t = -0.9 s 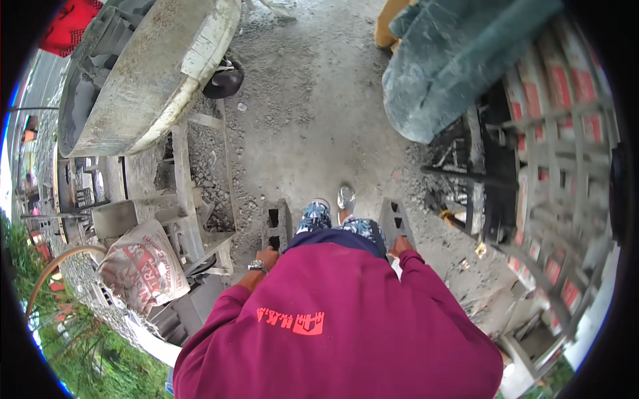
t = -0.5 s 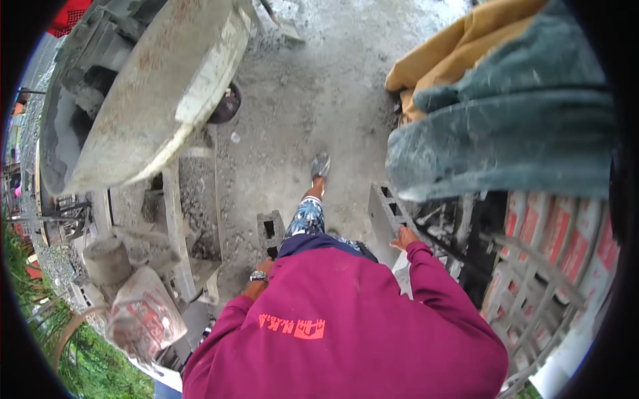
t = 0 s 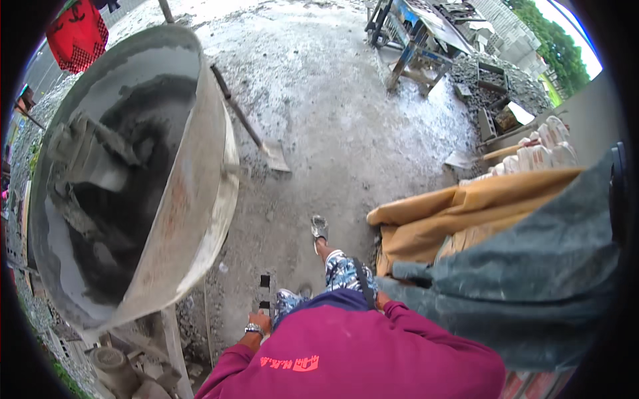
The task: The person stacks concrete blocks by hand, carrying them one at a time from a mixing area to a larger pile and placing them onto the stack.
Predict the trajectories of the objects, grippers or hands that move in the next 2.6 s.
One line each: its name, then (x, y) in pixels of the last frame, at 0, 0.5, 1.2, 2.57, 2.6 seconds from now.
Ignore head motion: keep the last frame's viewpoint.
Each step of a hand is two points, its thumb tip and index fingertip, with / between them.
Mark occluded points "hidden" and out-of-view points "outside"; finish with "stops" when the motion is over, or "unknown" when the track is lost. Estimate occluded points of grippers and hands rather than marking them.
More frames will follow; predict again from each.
gray hollow concrete block: (265, 297) (281, 198) (290, 83) (308, 5) (304, 2)
gray hollow concrete block: (365, 285) (374, 201) (369, 97) (360, 24) (354, 21)
left hand: (268, 327)/(266, 325) (286, 223)/(286, 221) (292, 95)/(289, 97) (308, 5)/(306, 7) (308, 4)/(306, 6)
right hand: (369, 301)/(373, 300) (378, 220)/(383, 219) (374, 108)/(378, 112) (357, 26)/(358, 27) (356, 23)/(357, 24)

